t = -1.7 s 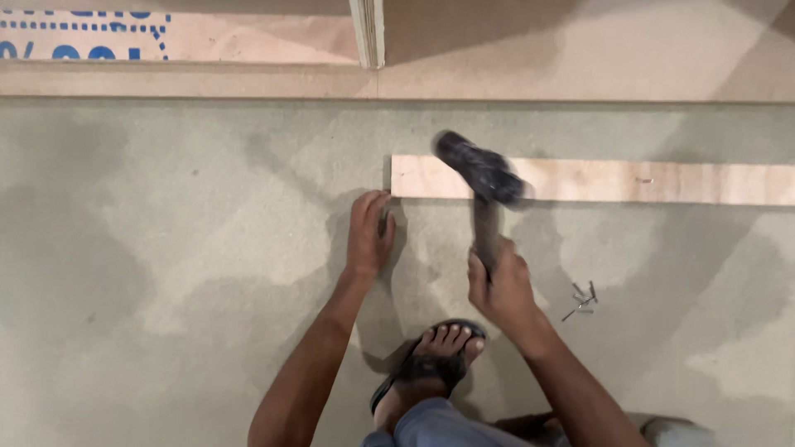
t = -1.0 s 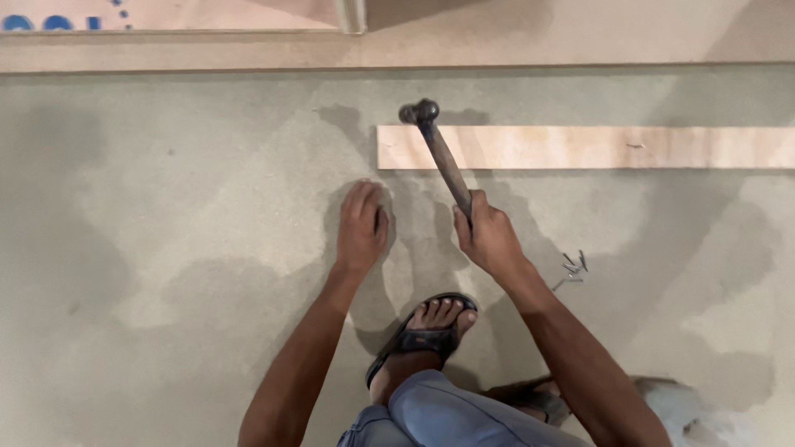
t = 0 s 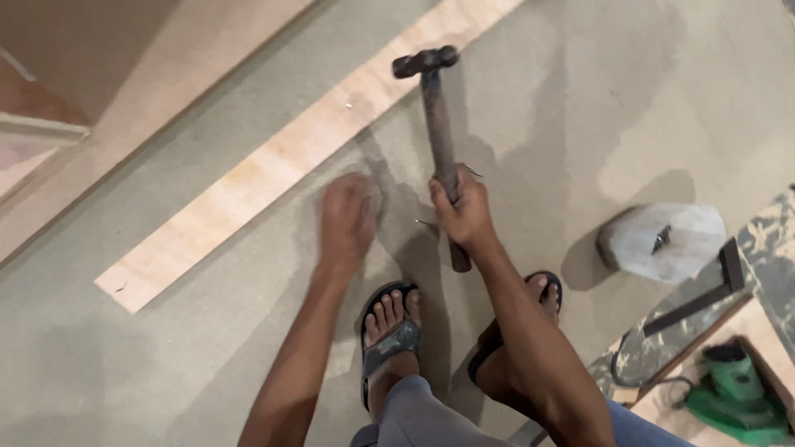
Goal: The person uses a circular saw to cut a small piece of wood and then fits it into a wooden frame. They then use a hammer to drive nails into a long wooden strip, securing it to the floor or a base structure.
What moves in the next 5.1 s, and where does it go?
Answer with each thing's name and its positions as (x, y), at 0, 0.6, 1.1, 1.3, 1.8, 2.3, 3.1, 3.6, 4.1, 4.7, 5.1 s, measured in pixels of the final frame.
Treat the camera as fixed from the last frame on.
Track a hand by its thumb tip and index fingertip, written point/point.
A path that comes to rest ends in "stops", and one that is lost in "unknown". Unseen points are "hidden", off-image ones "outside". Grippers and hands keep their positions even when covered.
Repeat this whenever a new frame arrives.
ball-peen hammer: (441, 143) (520, 115) (351, 170) (331, 187) (329, 190) (317, 192) (410, 213) (353, 204) (417, 133) (529, 114) (382, 142)
small steel nail: hidden hidden (273, 181) (261, 172) (265, 164) stops
left hand: (368, 203)/(364, 182) (450, 175)/(457, 164) (253, 200)/(247, 193) (236, 194)/(230, 189) (240, 181)/(233, 176) (241, 181)/(230, 176) (214, 201)/(191, 168) (218, 210)/(189, 166) (373, 187)/(371, 161) (478, 175)/(476, 169) (311, 231)/(306, 216)
right hand: (434, 181)/(439, 183) (494, 154)/(499, 155) (351, 207)/(357, 205) (334, 220)/(341, 217) (338, 221)/(346, 215) (330, 220)/(339, 209) (347, 247)/(341, 234) (335, 242)/(338, 227) (422, 175)/(429, 173) (507, 148)/(506, 159) (378, 178)/(387, 185)

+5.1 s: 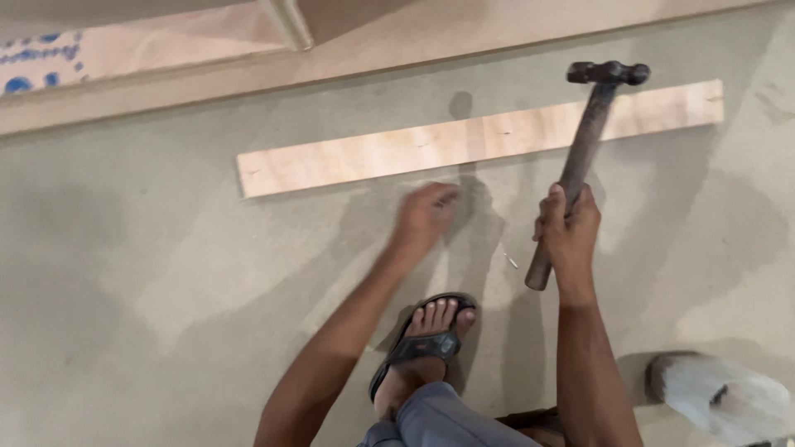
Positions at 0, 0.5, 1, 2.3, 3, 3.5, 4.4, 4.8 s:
ball-peen hammer: (578, 161) (429, 171) (412, 181) (371, 180) (438, 162) (530, 169) (720, 230) (686, 210)
plain plywood strip: (493, 137) (493, 137) (493, 137) (493, 137) (493, 137) (465, 145) (421, 157) (421, 157)
small steel nail: hidden (323, 158) (321, 151) (310, 169) stops
left hand: (456, 205)/(462, 190) (324, 160)/(322, 154) (323, 153)/(322, 149) (310, 203)/(307, 174) (360, 188)/(341, 155) (348, 189)/(323, 155) (600, 245)/(609, 242) (589, 140)/(588, 141)
right hand: (556, 188)/(555, 198) (427, 200)/(434, 202) (414, 211)/(421, 210) (392, 216)/(400, 206) (433, 202)/(442, 197) (517, 197)/(522, 202) (689, 242)/(679, 250) (657, 227)/(648, 234)

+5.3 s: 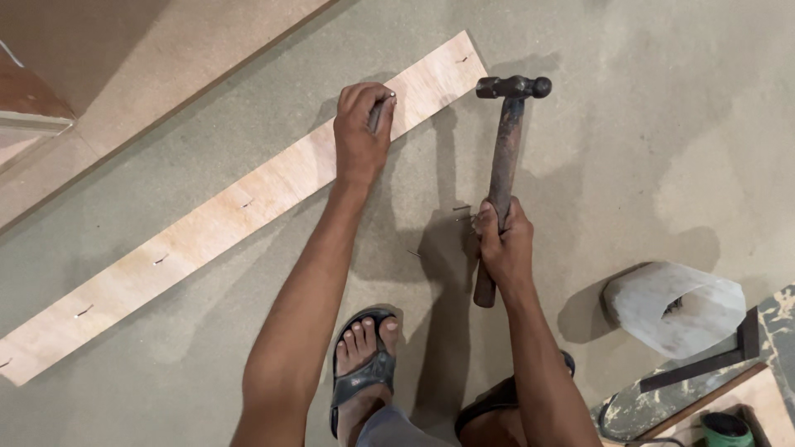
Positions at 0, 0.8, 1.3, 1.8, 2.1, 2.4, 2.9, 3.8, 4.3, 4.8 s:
ball-peen hammer: (502, 176) (458, 172) (442, 164) (435, 167) (468, 134) (464, 138) (531, 118) (475, 164) (561, 202) (471, 205)
small steel nail: (393, 96) (382, 107) stops
left hand: (391, 103)/(388, 95) (374, 113)/(367, 103) (379, 116)/(373, 106) (376, 115)/(372, 104) (379, 115)/(374, 106) (379, 114)/(374, 105) (373, 132)/(369, 113) (359, 188)/(361, 154) (455, 239)/(460, 231) (365, 217)/(356, 207)
right hand: (484, 205)/(483, 215) (447, 206)/(450, 214) (445, 204)/(455, 203) (440, 201)/(452, 199) (455, 203)/(465, 201) (460, 206)/(467, 201) (478, 206)/(486, 199) (462, 214)/(469, 217) (539, 223)/(535, 234) (453, 232)/(453, 241)

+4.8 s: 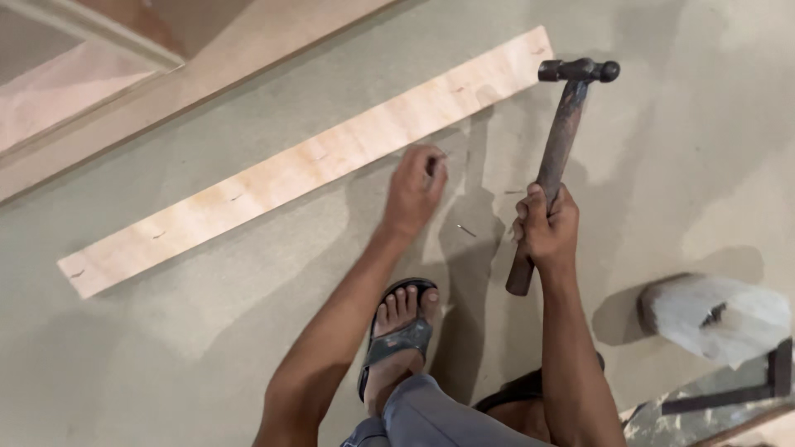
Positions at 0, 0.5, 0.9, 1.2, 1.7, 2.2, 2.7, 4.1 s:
ball-peen hammer: (554, 161) (486, 164) (449, 154) (424, 146) (500, 134) (634, 218) (425, 165) hidden
plain plywood strip: (319, 158) (319, 158) (319, 158) (319, 158) (319, 158) (319, 158) (319, 158) (781, 359)
small steel nail: (441, 156) (382, 116) (381, 119) (382, 118) (383, 118) (383, 118) (383, 118) hidden
left hand: (446, 167)/(441, 155) (377, 119)/(374, 112) (379, 121)/(373, 111) (380, 122)/(374, 111) (372, 173)/(365, 146) (363, 178)/(357, 148) (363, 192)/(361, 158) (729, 350)/(780, 321)
right hand: (533, 185)/(529, 196) (482, 195)/(482, 203) (465, 195)/(474, 192) (452, 198)/(466, 192) (475, 201)/(487, 186) (478, 214)/(480, 205) (444, 203)/(459, 197) outside

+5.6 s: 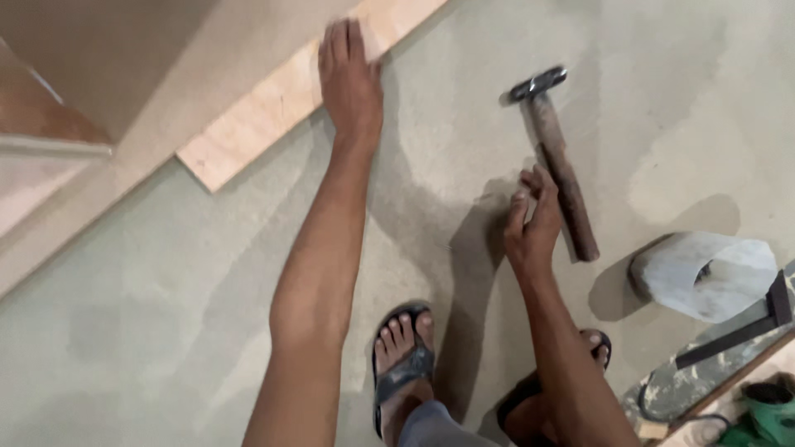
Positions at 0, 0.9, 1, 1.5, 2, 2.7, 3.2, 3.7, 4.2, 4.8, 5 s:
ball-peen hammer: (558, 159) (558, 159) (558, 159) (558, 159) (558, 159) (558, 159) (443, 112) (412, 121) (397, 92) (395, 97) (388, 99)
plain plywood strip: (366, 31) outside stops
plywood strip with blue print: (31, 180) (31, 180) (31, 180) (88, 49) (33, 100) (137, 108) (81, 104) stops
small steel nail: hidden hidden hidden hidden hidden hidden hidden hidden (334, 70) (338, 31) (337, 28)
left hand: (373, 52)/(351, 11) (229, 38)/(182, 5) (260, 71)/(210, 47) (310, 99)/(265, 97) (259, 110)/(213, 117) (315, 112)/(306, 75) (360, 142)/(369, 135) (366, 158)/(372, 153) (338, 75)/(344, 61) (341, 35)/(340, 26) (342, 35)/(341, 25)
right hand: (520, 189)/(534, 165) (436, 96)/(441, 62) (389, 78)/(383, 36) outside (319, 35)/outside (439, 69)/(439, 22) (455, 132)/(452, 128) (432, 134)/(418, 128) (416, 101)/(411, 100) (415, 108)/(411, 103) (413, 119)/(409, 106)

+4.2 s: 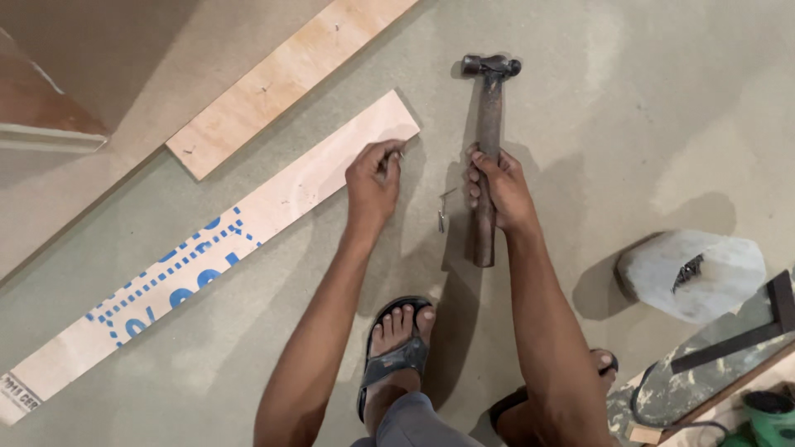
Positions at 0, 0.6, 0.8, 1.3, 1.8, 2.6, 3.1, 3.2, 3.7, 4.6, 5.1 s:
ball-peen hammer: (488, 149) (489, 154) (484, 158) (465, 143) (481, 142) (444, 160) (445, 161) (450, 163) (523, 161) (483, 199) (475, 193)
plywood strip with blue print: (214, 248) (214, 248) (214, 248) (214, 248) (214, 248) (214, 248) (214, 248) (214, 248) (217, 240) (291, 172) (291, 172)
small steel nail: (399, 151) (395, 118) (393, 115) (400, 120) (397, 122) (402, 108) stops
left hand: (398, 156)/(400, 143) (393, 121)/(391, 114) (394, 121)/(391, 114) (400, 126)/(397, 120) (400, 129)/(397, 121) (389, 187)/(383, 151) (380, 184)/(381, 147) (379, 183)/(379, 145) (306, 208)/(281, 161) (411, 237)/(422, 234) (425, 235)/(433, 222)
right hand: (476, 156)/(471, 156) (478, 163)/(472, 160) (479, 173)/(471, 162) (482, 207)/(494, 191) (484, 217)/(497, 200) (459, 192)/(468, 185) (461, 195)/(470, 188) (456, 188)/(465, 185) (509, 186)/(506, 196) (495, 194)/(494, 206) (492, 192)/(490, 201)

